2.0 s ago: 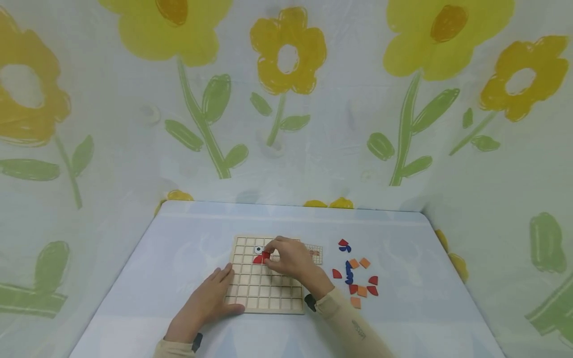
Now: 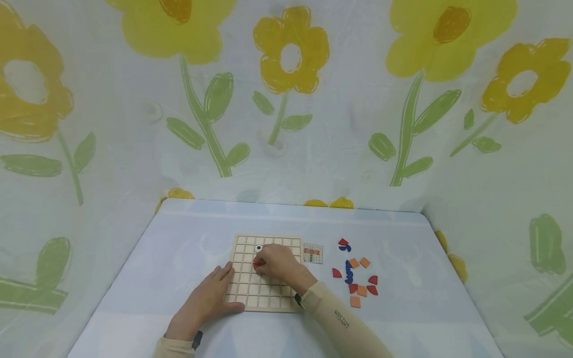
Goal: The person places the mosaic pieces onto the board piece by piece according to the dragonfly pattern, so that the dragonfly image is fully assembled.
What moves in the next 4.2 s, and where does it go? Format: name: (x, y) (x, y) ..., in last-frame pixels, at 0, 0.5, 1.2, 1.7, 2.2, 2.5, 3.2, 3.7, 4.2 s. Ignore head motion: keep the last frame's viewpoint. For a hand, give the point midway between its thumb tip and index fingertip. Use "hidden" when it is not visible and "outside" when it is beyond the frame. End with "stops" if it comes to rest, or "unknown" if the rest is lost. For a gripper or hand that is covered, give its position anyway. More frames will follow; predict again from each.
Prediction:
right hand: (253, 269) (255, 272) (259, 265) (287, 259) (337, 266) (364, 277) (374, 294) (360, 291) (351, 294)

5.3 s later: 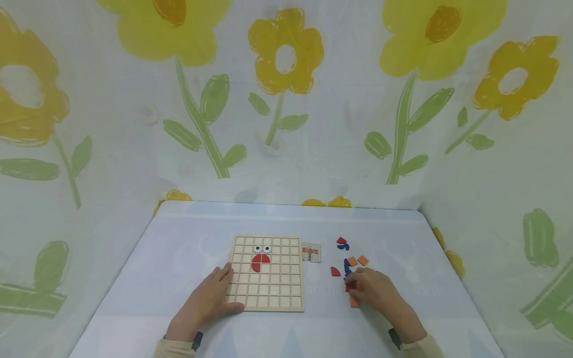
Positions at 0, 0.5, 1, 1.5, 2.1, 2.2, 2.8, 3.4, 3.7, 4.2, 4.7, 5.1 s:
red quarter-circle mosaic piece: (349, 287) (347, 290) (342, 288) (321, 274) (289, 263) (281, 262) (267, 262) (265, 264) stops
right hand: (346, 293) (344, 295) (339, 292) (318, 278) (285, 267) (277, 266) (261, 269) (259, 271) (259, 272) (259, 271) (263, 268) (281, 257)

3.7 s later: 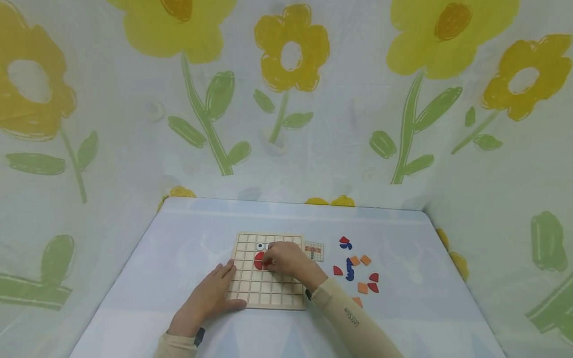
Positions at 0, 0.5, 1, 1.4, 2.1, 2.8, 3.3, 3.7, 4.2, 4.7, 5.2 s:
orange square mosaic piece: (365, 260) (365, 260) (365, 260) (365, 260) (365, 260) (365, 260) (366, 260) (366, 259) (343, 252) (314, 254) (290, 251)
right hand: (262, 269) (262, 268) (265, 266) (283, 256) (342, 254) (363, 259) (364, 264) (363, 261) (341, 256) (311, 257) (287, 255)

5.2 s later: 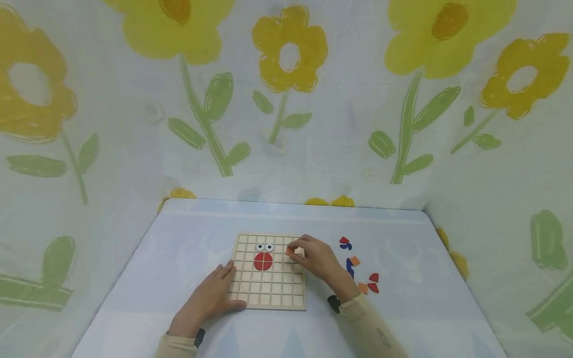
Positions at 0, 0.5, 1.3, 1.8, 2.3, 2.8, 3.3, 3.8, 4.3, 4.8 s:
orange square mosaic piece: (290, 252) (279, 253) stops
right hand: (287, 255) (275, 256) (274, 259) (274, 259) (278, 255) (305, 249) (335, 252) (355, 263) stops

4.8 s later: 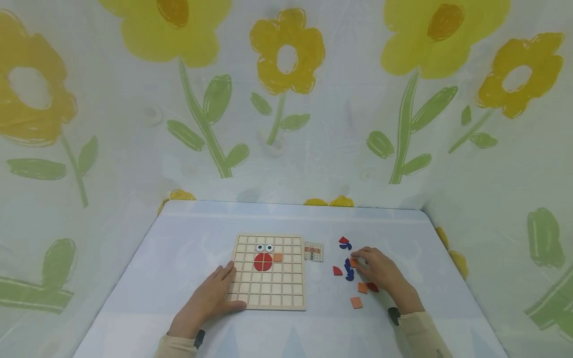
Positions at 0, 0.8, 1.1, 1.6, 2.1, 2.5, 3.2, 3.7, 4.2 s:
orange square mosaic piece: (354, 263) (355, 262) (351, 261) (332, 261) (306, 265) (287, 267) (277, 267) stops
right hand: (352, 265) (354, 266) (351, 265) (330, 265) (302, 268) (283, 270) (272, 269) stops

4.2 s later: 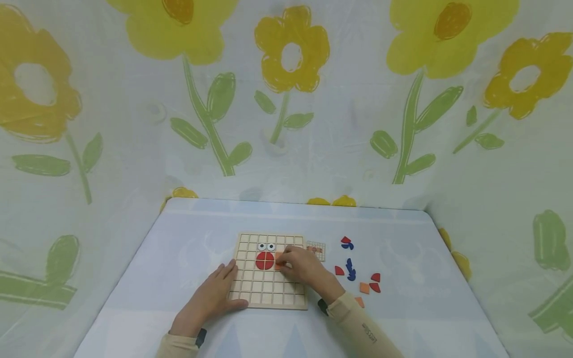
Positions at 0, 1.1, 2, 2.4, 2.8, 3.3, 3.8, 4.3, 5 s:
orange square mosaic piece: (364, 287) (364, 287) (364, 287) (364, 287) (364, 287) (364, 286) (363, 286) (352, 274) (326, 249)
right hand: (275, 269) (275, 267) (323, 259) (354, 267) (361, 282) (362, 289) (362, 290) (350, 278) (324, 254)

